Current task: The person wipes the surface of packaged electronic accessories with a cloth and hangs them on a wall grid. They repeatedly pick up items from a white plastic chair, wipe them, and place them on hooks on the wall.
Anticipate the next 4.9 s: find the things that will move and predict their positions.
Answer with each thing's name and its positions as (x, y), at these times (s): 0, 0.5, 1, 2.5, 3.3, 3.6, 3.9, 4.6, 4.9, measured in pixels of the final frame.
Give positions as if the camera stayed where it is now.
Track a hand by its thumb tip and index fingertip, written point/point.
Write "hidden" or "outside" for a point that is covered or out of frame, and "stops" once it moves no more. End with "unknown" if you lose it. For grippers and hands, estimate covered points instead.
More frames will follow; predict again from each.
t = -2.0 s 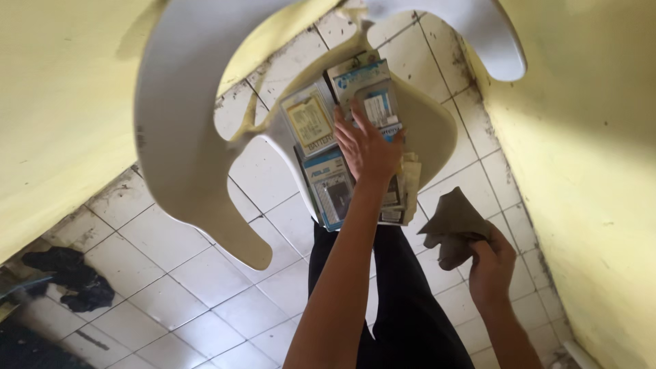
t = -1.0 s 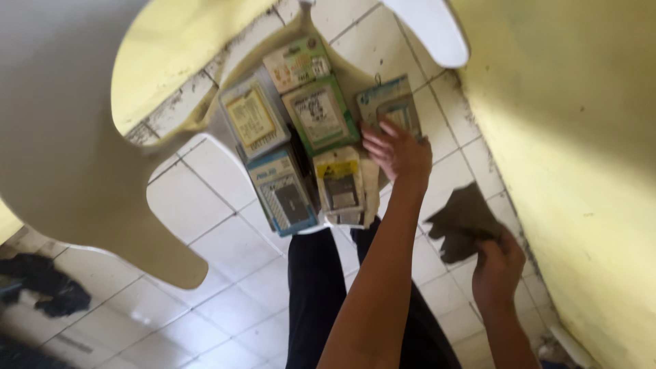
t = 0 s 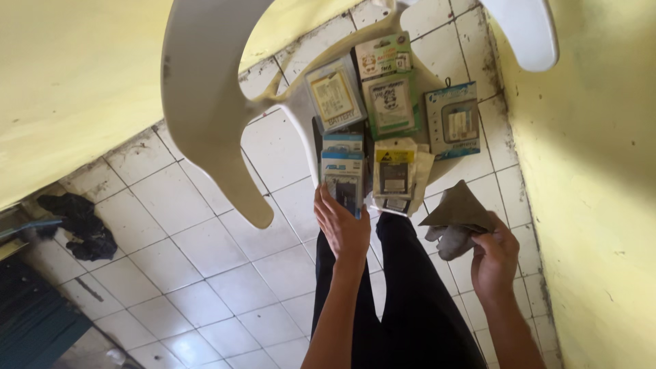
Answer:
olive-brown cloth: (457, 218) (449, 246) outside outside outside outside (316, 321) (359, 186) (367, 161)
blue ASUS battery package: (342, 184) (407, 307) outside outside outside outside (155, 364) (315, 299) (347, 363)
left hand: (364, 207)/(323, 181) (390, 349)/(406, 271) outside outside outside unknown
right hand: (477, 234)/(470, 215) (426, 351)/(526, 278) unknown

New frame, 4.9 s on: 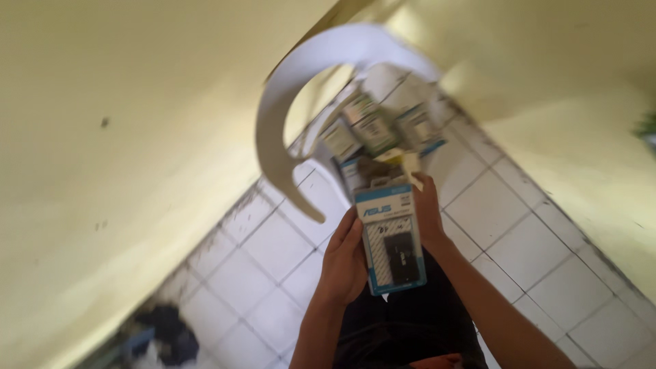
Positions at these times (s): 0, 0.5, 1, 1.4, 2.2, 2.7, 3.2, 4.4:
blue ASUS battery package: (391, 238) outside outside outside outside hidden outside hidden
left hand: (356, 222)/(369, 203) outside outside outside outside unknown
right hand: (401, 195)/(406, 176) outside outside outside outside outside outside outside

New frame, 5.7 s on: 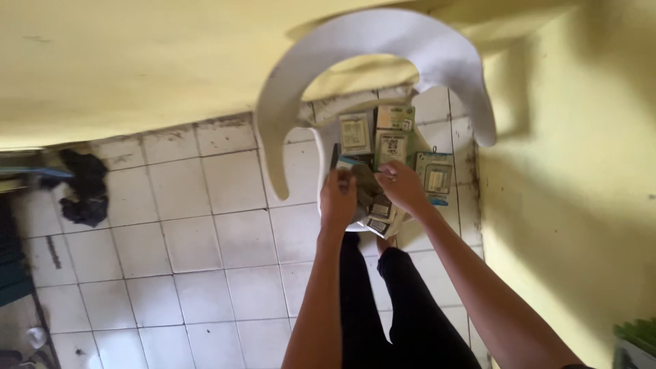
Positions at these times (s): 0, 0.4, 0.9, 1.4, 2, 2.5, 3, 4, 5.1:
olive-brown cloth: (363, 187) (355, 184) (400, 209) (405, 229) (417, 233) (377, 249) outside hidden hidden
white Vivo battery package: (355, 133) (355, 133) (355, 133) (355, 133) (350, 124) (402, 196) (494, 247) (404, 201) (446, 300)
blue ASUS battery package: (348, 169) (348, 169) (343, 177) (346, 183) stops
left hand: (352, 179)/(348, 176) (344, 186)/(341, 170) (348, 197)/(333, 174) (347, 171)/(327, 155) (342, 131)/(331, 122) (347, 208)/(412, 200) (390, 205)/(511, 232) (285, 146)/(463, 164) (443, 206)/(539, 193)
right hand: (376, 175)/(382, 167) (351, 201)/(367, 174) (402, 217)/(409, 210) (408, 234)/(412, 228) (421, 240)/(426, 231) (377, 267)/(407, 224) (438, 347)/(421, 313) outside (548, 321)/outside

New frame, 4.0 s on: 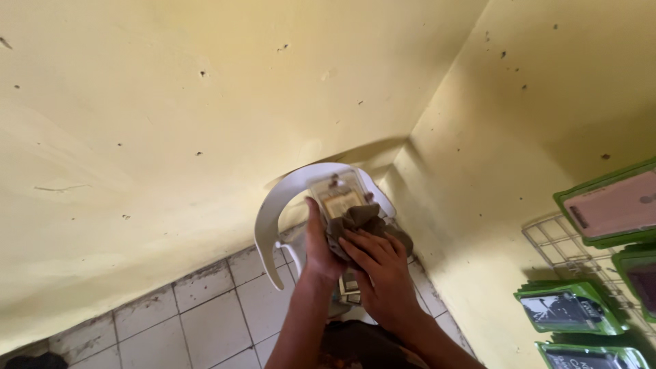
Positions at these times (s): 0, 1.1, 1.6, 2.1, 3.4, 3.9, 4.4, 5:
olive-brown cloth: (364, 230) (381, 185) (337, 232) (360, 254) (352, 266) stops
white Vivo battery package: (344, 205) (375, 244) (327, 212) (301, 261) outside outside outside hidden
left hand: (304, 201)/(355, 190) (356, 204)/(385, 198) (292, 202)/(319, 183) (296, 253)/(301, 248) outside outside outside unknown
right hand: (356, 266)/(342, 235) (387, 215)/(381, 181) (346, 273)/(327, 249) (364, 264)/(358, 252) outside outside outside unknown

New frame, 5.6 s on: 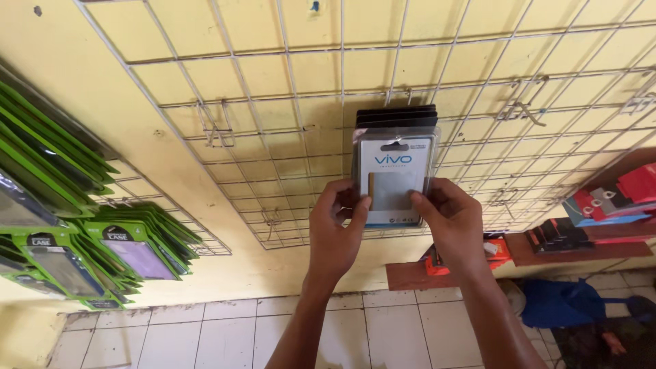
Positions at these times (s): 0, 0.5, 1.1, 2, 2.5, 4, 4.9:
left hand: (368, 199)/(359, 184) (367, 198)/(357, 184) (360, 221)/(349, 212) outside outside outside outside
right hand: (414, 195)/(414, 186) (413, 191)/(412, 184) (408, 214)/(415, 207) outside outside outside outside

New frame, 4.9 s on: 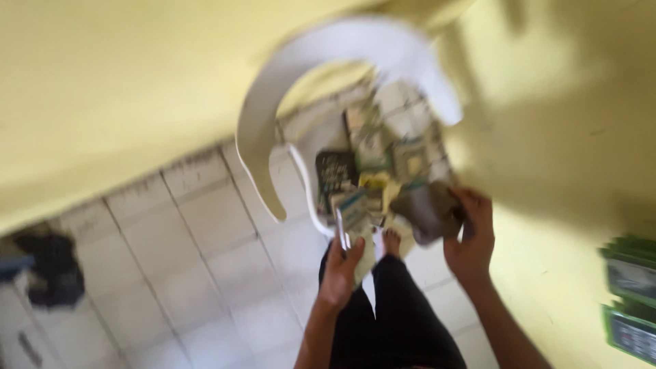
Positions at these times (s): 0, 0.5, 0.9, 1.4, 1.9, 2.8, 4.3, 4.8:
olive-brown cloth: (428, 210) outside outside outside outside outside (407, 250) (376, 153)
blue ASUS battery package: (354, 217) (537, 349) outside outside outside outside (353, 212) (334, 209)
left hand: (361, 244)/(352, 220) (545, 342)/(590, 333) outside outside outside outside (344, 210)/(340, 197) (330, 210)/(326, 204)
right hand: (449, 221)/(453, 193) outside outside outside outside outside (393, 249)/(395, 230) (369, 172)/(382, 154)

